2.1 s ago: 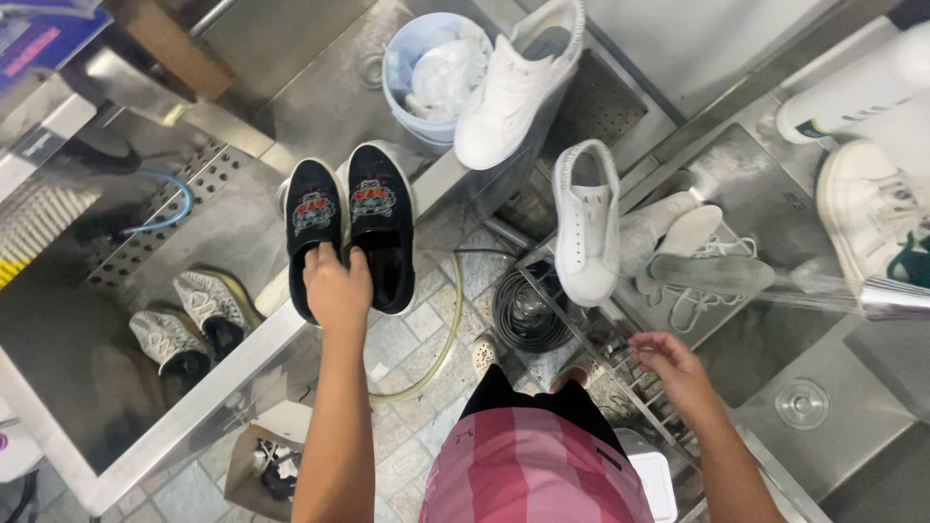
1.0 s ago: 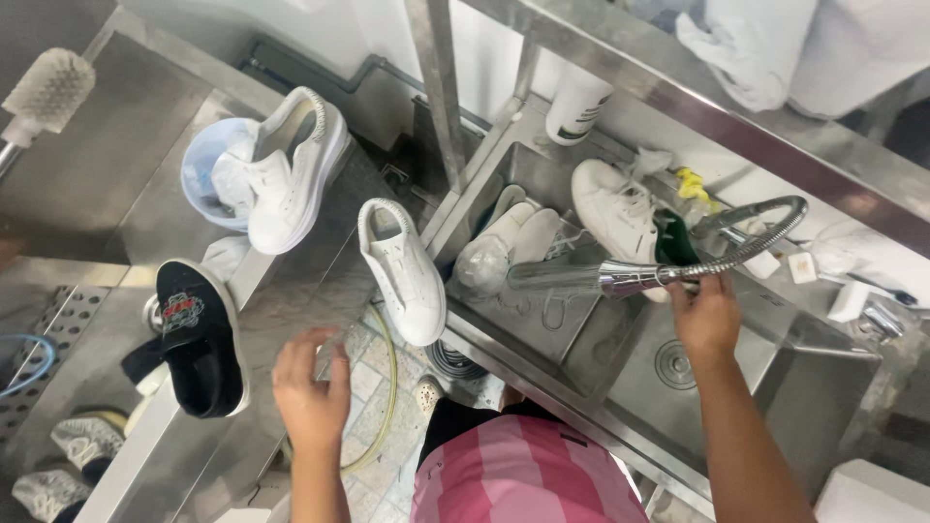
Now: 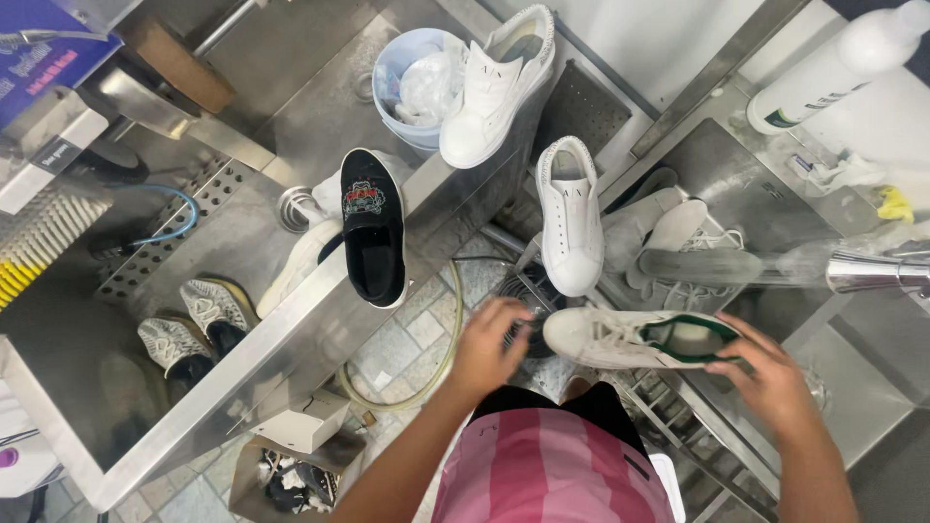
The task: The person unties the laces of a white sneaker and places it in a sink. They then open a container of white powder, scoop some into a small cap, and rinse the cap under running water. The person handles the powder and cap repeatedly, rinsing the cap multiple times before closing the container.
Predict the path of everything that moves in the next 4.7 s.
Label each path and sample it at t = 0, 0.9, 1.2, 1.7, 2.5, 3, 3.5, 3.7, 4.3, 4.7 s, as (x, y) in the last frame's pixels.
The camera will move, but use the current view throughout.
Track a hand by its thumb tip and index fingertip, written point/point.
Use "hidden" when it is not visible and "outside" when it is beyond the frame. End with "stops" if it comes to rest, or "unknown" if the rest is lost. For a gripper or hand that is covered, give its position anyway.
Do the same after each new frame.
white sneaker with green lining: (639, 338) (632, 327) (641, 329) (634, 326) (628, 328) (631, 348) (642, 348) (643, 349) (651, 351) (651, 353)
white shoelace: (618, 334) (642, 340) (654, 345) (645, 341) (660, 354) (645, 367) (654, 365) (653, 364) (652, 370) (675, 368)
chrome flexible faucet sprayer: (875, 273) (875, 273) (851, 305) outside outside stops
left hand: (523, 332)/(523, 315) (620, 367)/(593, 344) (624, 357)/(608, 342) (612, 349)/(606, 337) (634, 426)/(628, 421) (616, 349)/(641, 327) (631, 363)/(634, 347) (607, 347)/(617, 338) (578, 356)/(568, 386) (646, 363)/(639, 355)
right hand: (712, 368)/(723, 360) (725, 349)/(751, 322) (802, 308)/(831, 285) (899, 427)/outside (634, 357)/(637, 311) (636, 358)/(632, 338) (649, 352)/(645, 334) (654, 356)/(643, 337) (660, 348)/(653, 340) (662, 352)/(667, 334)

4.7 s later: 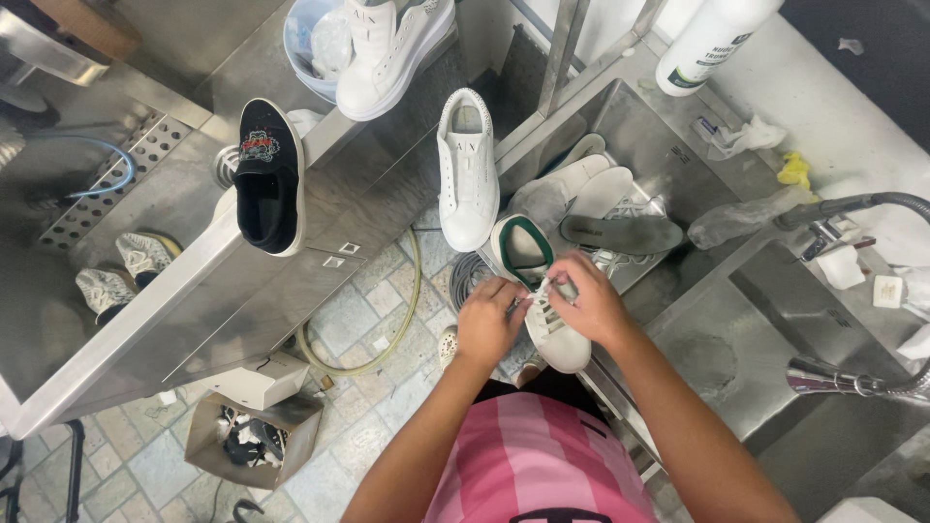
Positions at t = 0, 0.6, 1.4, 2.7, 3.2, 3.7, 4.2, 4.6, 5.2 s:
white sneaker with green lining: (541, 293) (536, 291) (516, 273) (542, 281) (553, 297) (550, 289) (557, 286) (562, 280) (570, 277)
white shoelace: (541, 299) (524, 284) (518, 290) (535, 304) (544, 312) (551, 304) (566, 297) (570, 308) (585, 312)
left hand: (530, 301)/(523, 293) (391, 305)/(423, 339) (504, 297)/(502, 277) (510, 329)/(507, 319) (492, 347)/(492, 336) (507, 301)/(518, 305) (551, 309)/(542, 303) (518, 342)/(511, 338) (578, 306)/(575, 294)
right hand: (547, 291)/(550, 272) (569, 280)/(572, 263) (521, 318)/(554, 266) (548, 328)/(590, 271) (556, 342)/(602, 289) (549, 338)/(601, 300) (550, 336)/(608, 299) stops

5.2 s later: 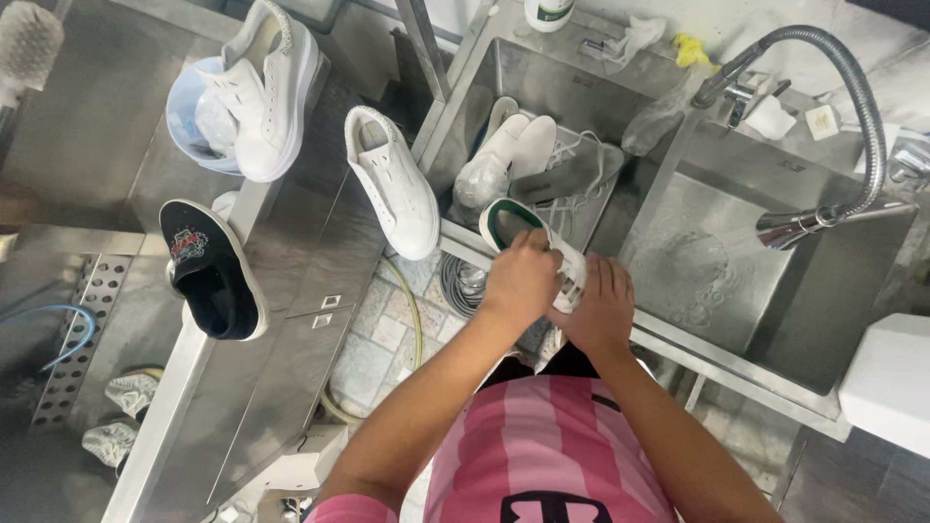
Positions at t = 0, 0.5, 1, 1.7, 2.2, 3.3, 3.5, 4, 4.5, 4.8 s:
white sneaker with green lining: (543, 253) (543, 249) (540, 255) (546, 249) (546, 248) (550, 252) (552, 250) (548, 229) (543, 245) (548, 250)
white shoelace: (567, 282) (567, 286) (556, 283) (553, 284) (559, 276) (552, 317) (564, 313) (631, 240) (568, 279) (577, 290)
left hand: (558, 279)/(551, 269) (555, 296)/(560, 279) (542, 283)/(533, 282) (538, 333)/(537, 328) (554, 280)/(547, 277) (492, 397)/(489, 396) (515, 412)/(509, 408) (572, 249)/(573, 241) (560, 293)/(560, 283) (569, 299)/(565, 292)
right hand: (549, 309)/(591, 259) (553, 301)/(592, 255) (548, 305)/(591, 255) (549, 299)/(595, 258) (545, 303)/(594, 261) (538, 304)/(594, 269) (539, 303)/(596, 268) (549, 296)/(591, 260) (562, 297)/(594, 254) (570, 304)/(607, 251)

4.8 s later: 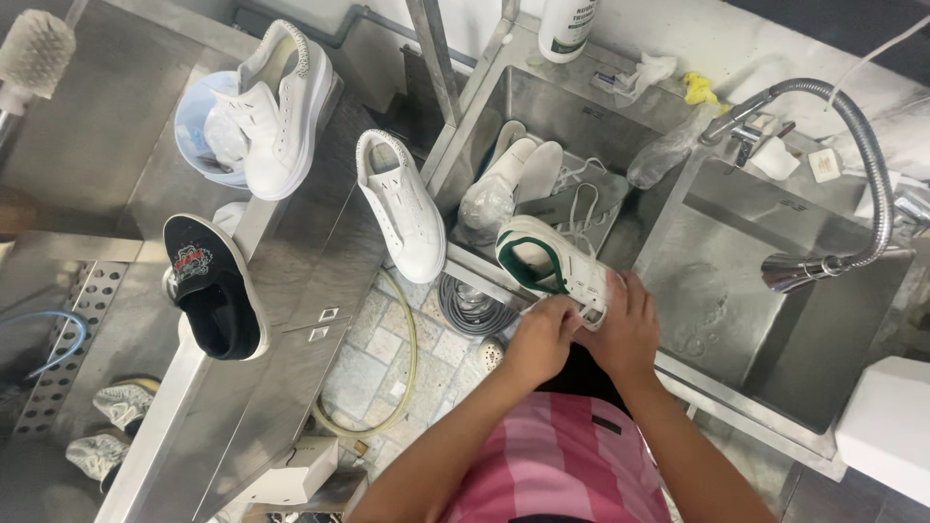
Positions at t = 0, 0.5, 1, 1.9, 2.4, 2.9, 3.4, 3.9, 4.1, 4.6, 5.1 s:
white sneaker with green lining: (555, 270) (584, 283) (595, 258) (610, 246) (640, 222) (621, 229) (649, 217) (638, 211) (623, 221) (599, 238) (591, 236)
white shoelace: (584, 311) (581, 290) (590, 288) (634, 269) (601, 263) (621, 251) (618, 261) (597, 235) (612, 221) (607, 251) (585, 256)
left hand: (575, 320)/(572, 312) (565, 281)/(562, 279) (577, 288)/(566, 283) (627, 275)/(605, 279) (493, 338)/(490, 341) (607, 261)/(597, 260) (543, 339)/(533, 339) (519, 297)/(508, 301) (566, 202)/(555, 196) (601, 261)/(600, 252) (584, 274)/(586, 267)
right hand: (575, 323)/(612, 272) (624, 283)/(579, 285) (645, 267)/(585, 265) (676, 237)/(597, 244) (696, 224)/(626, 215) (679, 238)/(612, 228) (704, 230)/(636, 208) (692, 220)/(630, 202) (676, 230)/(614, 216) (647, 242)/(598, 244) (634, 246)/(597, 243)

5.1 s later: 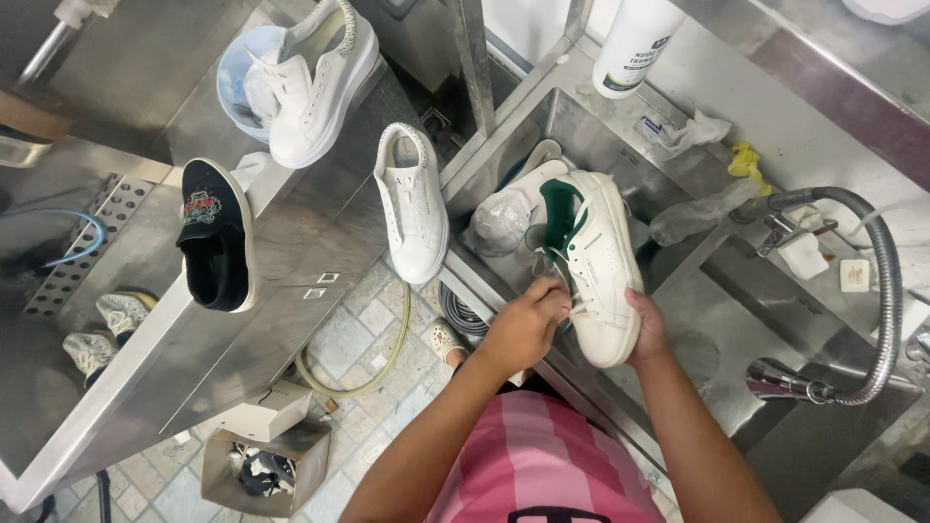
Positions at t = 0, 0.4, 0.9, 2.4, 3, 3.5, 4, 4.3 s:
white sneaker with green lining: (593, 269) (590, 270) (595, 268) (598, 265) (593, 250) (593, 248) (611, 249) (622, 250)
white shoelace: (571, 295) (559, 296) (578, 295) (578, 274) (575, 271) (555, 279) (568, 273) (582, 263)
left hand: (565, 313)/(569, 306) (557, 320)/(563, 312) (570, 308)/(565, 315) (574, 264)/(575, 250) (555, 282)/(565, 272) (526, 276)/(549, 280) (512, 295)/(528, 302) (485, 255)/(501, 261)
right hand: (632, 292)/(598, 277) (618, 305)/(592, 282) (643, 292)/(603, 271) (634, 285)/(600, 273) (632, 272)/(595, 255) (637, 263)/(593, 246) (653, 261)/(609, 238) (667, 264)/(615, 243)

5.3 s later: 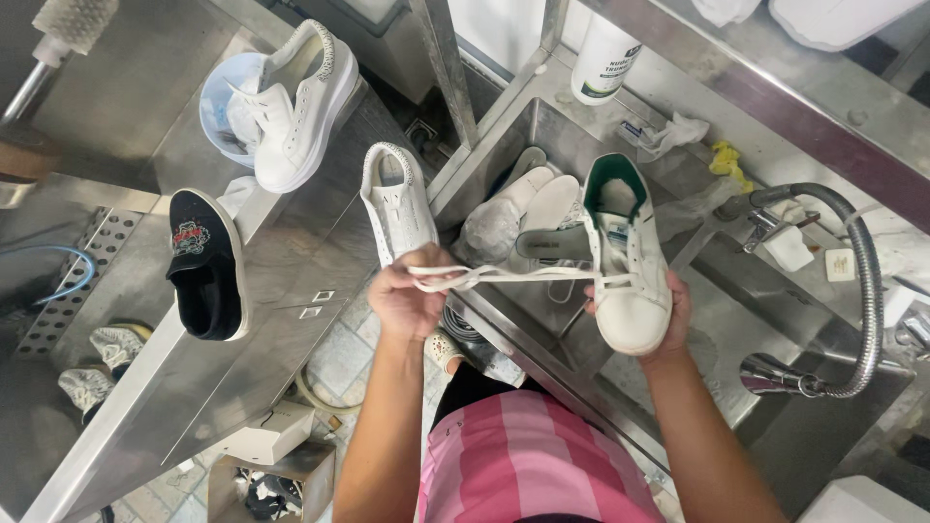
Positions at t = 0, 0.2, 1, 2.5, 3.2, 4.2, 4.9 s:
white sneaker with green lining: (626, 254) (624, 256) (584, 275) (601, 253) (612, 249) (632, 227) (591, 272)
white shoelace: (509, 275) (511, 270) (560, 290) (568, 275) (552, 292) (534, 303) (559, 238)
left hand: (405, 272)/(419, 284) (442, 246)/(456, 245) (571, 317)/(569, 305) (550, 279)/(549, 274) (498, 325)/(498, 309) (431, 381)/(435, 375) (578, 180)/(578, 163)
right hand: (674, 273)/(621, 245) (672, 274)/(620, 247) (623, 287)/(590, 276) (649, 279)/(608, 250) (651, 277)/(616, 250) (663, 253)/(635, 228) (616, 286)/(587, 268)

